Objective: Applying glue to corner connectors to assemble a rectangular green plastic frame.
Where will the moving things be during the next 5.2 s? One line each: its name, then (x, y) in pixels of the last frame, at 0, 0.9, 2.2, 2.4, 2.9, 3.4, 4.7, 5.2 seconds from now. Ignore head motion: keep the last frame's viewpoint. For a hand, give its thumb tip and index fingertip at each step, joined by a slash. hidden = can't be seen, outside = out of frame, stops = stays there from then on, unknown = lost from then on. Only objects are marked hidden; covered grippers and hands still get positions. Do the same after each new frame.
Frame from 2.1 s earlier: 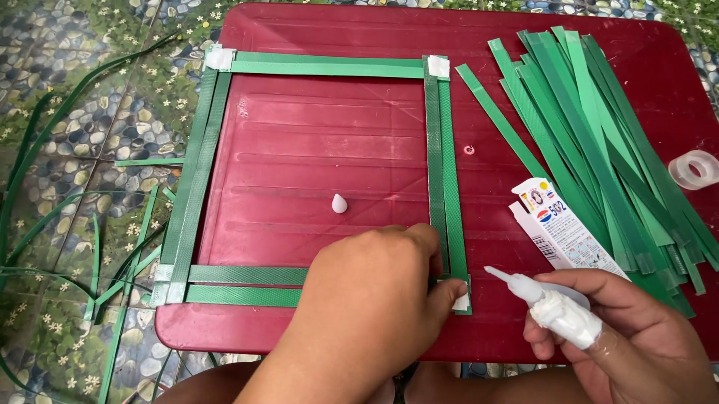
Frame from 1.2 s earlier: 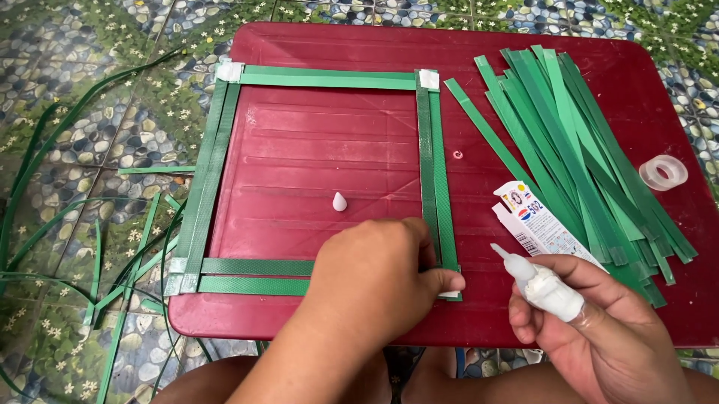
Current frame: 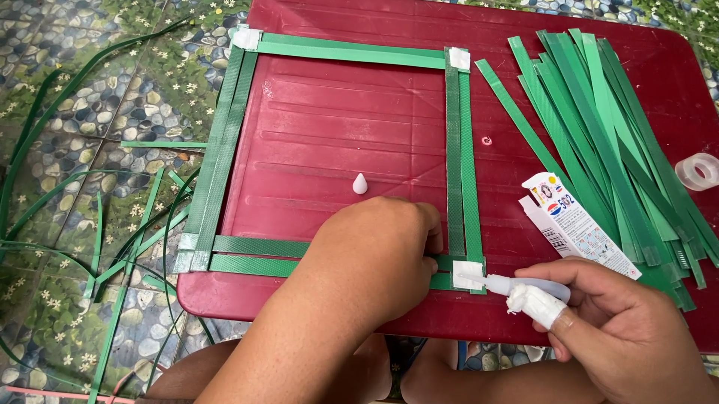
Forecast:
small translucent glue bottle: (532, 288) (529, 287) (538, 287) (538, 287) (550, 287) (558, 287) (545, 290) (550, 293)
right hand: (537, 310)/(513, 281) (538, 309)/(512, 279) (540, 302)/(522, 277) (540, 304)/(524, 277) (554, 304)/(537, 276) (564, 304)/(547, 276) (550, 310)/(533, 278) (559, 314)/(537, 283)

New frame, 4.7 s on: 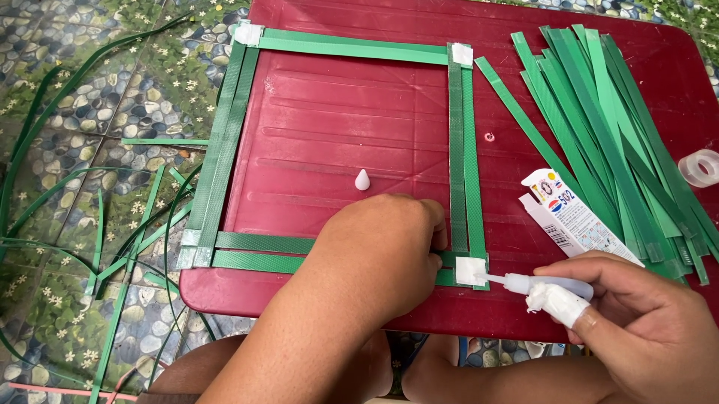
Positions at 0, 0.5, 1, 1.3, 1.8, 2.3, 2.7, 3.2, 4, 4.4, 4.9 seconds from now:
small translucent glue bottle: (549, 286) (554, 288) (556, 299) (553, 299) (551, 298) (559, 298) (559, 299) (559, 299) (560, 294) (561, 289) (572, 275)
left hand: (420, 259)/(432, 254) (422, 260)/(431, 253) (431, 251)/(439, 252) (430, 255)/(442, 252) (428, 251)/(439, 252) (429, 255)/(438, 253) (427, 253)/(438, 254) (430, 255)/(439, 253) (428, 254)/(437, 253) (428, 254)/(439, 252) (432, 245)/(440, 251)
right hand: (554, 305)/(537, 274) (563, 310)/(541, 278) (573, 324)/(549, 287) (557, 318)/(544, 288) (554, 318)/(540, 285) (578, 324)/(550, 285) (575, 324)/(552, 288) (571, 323)/(550, 288) (571, 317)/(551, 283) (566, 310)/(551, 279) (592, 298)/(565, 264)

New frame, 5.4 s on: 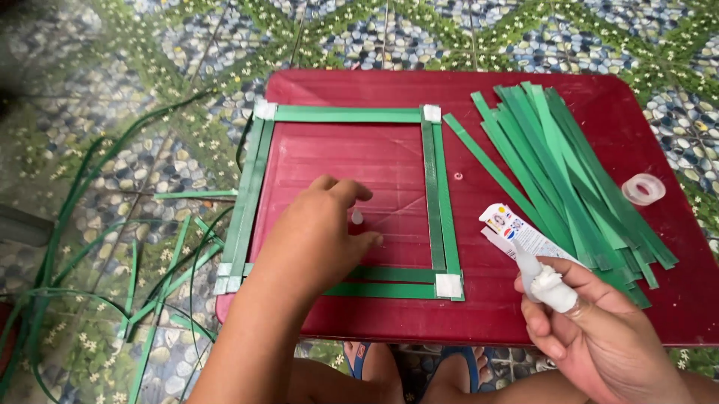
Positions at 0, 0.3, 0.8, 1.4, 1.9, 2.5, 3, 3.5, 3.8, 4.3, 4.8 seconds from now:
small translucent glue bottle: (531, 273) (529, 272) (509, 286) (523, 294) (529, 290) (469, 146) (489, 158) (486, 164) stops
small white conical glue cap: (357, 215) (358, 216) (479, 240) (508, 276) (516, 271) (474, 130) (496, 144) stops
left hand: (377, 242)/(365, 198) (359, 216)/(365, 212) (508, 263)/(500, 243) (537, 295)/(526, 277) (548, 284)/(542, 270) (488, 153)/(473, 118) (504, 172)/(497, 138) (505, 184)/(490, 146) (520, 199)/(482, 132) (432, 282)/(423, 276) (410, 276)/(409, 269)
right hand: (547, 292)/(528, 262) (543, 295)/(525, 259) (534, 305)/(507, 273) (533, 305)/(508, 277) (528, 305)/(518, 269) (621, 247)/(595, 229) (617, 249)/(591, 232) (615, 249)/(589, 233) (661, 292)/(663, 222) (588, 287)/(545, 274) (491, 282)/(500, 296)

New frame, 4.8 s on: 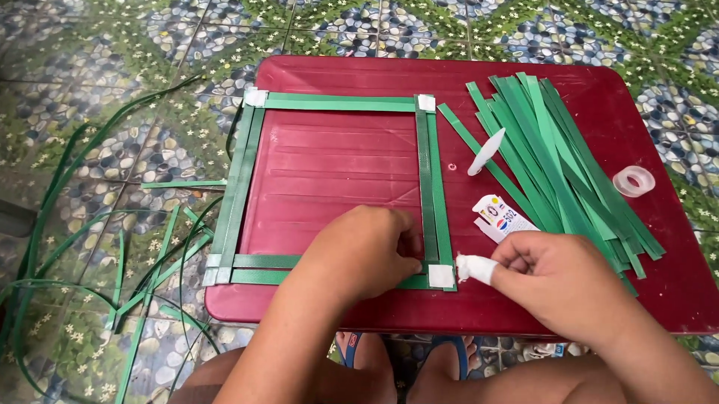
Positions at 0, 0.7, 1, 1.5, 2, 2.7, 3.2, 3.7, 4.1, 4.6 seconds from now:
small translucent glue bottle: (483, 156) (483, 156) (483, 156) (483, 156) (483, 156) (483, 156) (483, 156) (483, 156) (483, 148) (503, 280)
small white conical glue cap: (497, 137) (497, 137) (497, 137) (497, 137) (497, 137) (497, 137) (497, 137) (497, 137) (495, 133) (507, 254)
left hand: (407, 265)/(406, 258) (405, 269)/(398, 252) (403, 268)/(402, 254) (404, 269)/(403, 252) (404, 271)/(401, 252) (405, 269)/(405, 255) (405, 270)/(403, 254) (431, 216)/(422, 206) (513, 165)/(485, 136) (536, 300)/(521, 286)
right hand: (488, 271)/(496, 285) (455, 262)/(519, 291) (456, 269)/(506, 303) (452, 275)/(511, 298) (453, 263)/(510, 290) (455, 273)/(500, 293) (475, 263)/(511, 290) (594, 191)/(552, 208) (663, 184)/(620, 183) (644, 395)/(540, 270)

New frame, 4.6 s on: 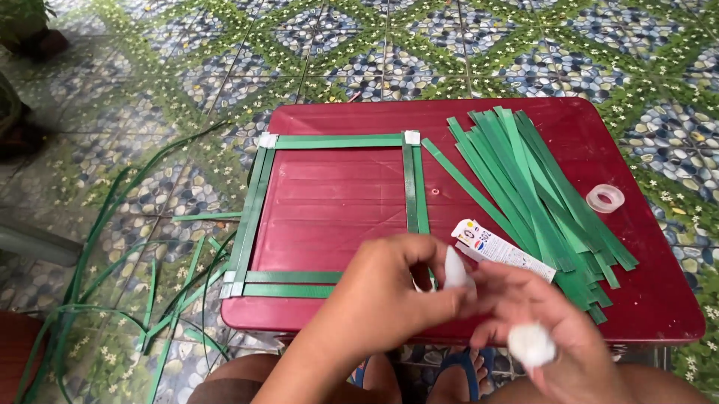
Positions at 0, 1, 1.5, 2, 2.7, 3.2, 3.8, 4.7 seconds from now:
small translucent glue bottle: (457, 284) (467, 303) (470, 319) (472, 320) (468, 317) (494, 298) stops
small white conical glue cap: (453, 260) (455, 270) hidden hidden (451, 261) (363, 191) (366, 214) (396, 308)
left hand: (468, 295)/(458, 284) (467, 277)/(479, 282) (458, 264)/(469, 305) (467, 273)/(500, 301) (451, 265)/(498, 288) (365, 199)/(385, 186) (373, 223)/(373, 212) (389, 316)/(397, 315)
right hand: (527, 357)/(479, 273) (458, 314)/(445, 317) (463, 334)/(447, 298) (467, 333)/(453, 347) (458, 334)/(434, 318) (496, 324)/(480, 292) (492, 322)/(487, 293) (490, 318)/(484, 294)

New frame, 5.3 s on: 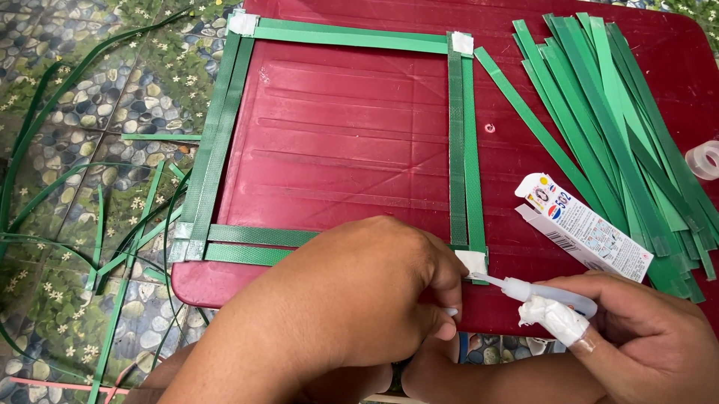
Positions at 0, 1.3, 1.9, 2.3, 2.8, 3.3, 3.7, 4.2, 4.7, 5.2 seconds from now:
small translucent glue bottle: (550, 296) (538, 297) (539, 297) (538, 297) (548, 294) (540, 294) (534, 295) (536, 298) (531, 297) (537, 300)
small white conical glue cap: (451, 312) (444, 312) (444, 311) (444, 310) (442, 302) (434, 294) stops
left hand: (442, 331)/(446, 330) (431, 331)/(434, 320) (428, 329)/(434, 322) (428, 331)/(434, 320) (426, 318)/(436, 312) (420, 307)/(427, 308) stops
right hand: (540, 313)/(541, 283) (541, 317)/(531, 283) (546, 319)/(528, 284) (543, 316)/(528, 284) (540, 308)/(535, 285) (538, 312)/(529, 283) (537, 314)/(523, 282) (539, 317)/(526, 288) (537, 317)/(525, 282) (539, 321)/(527, 289)

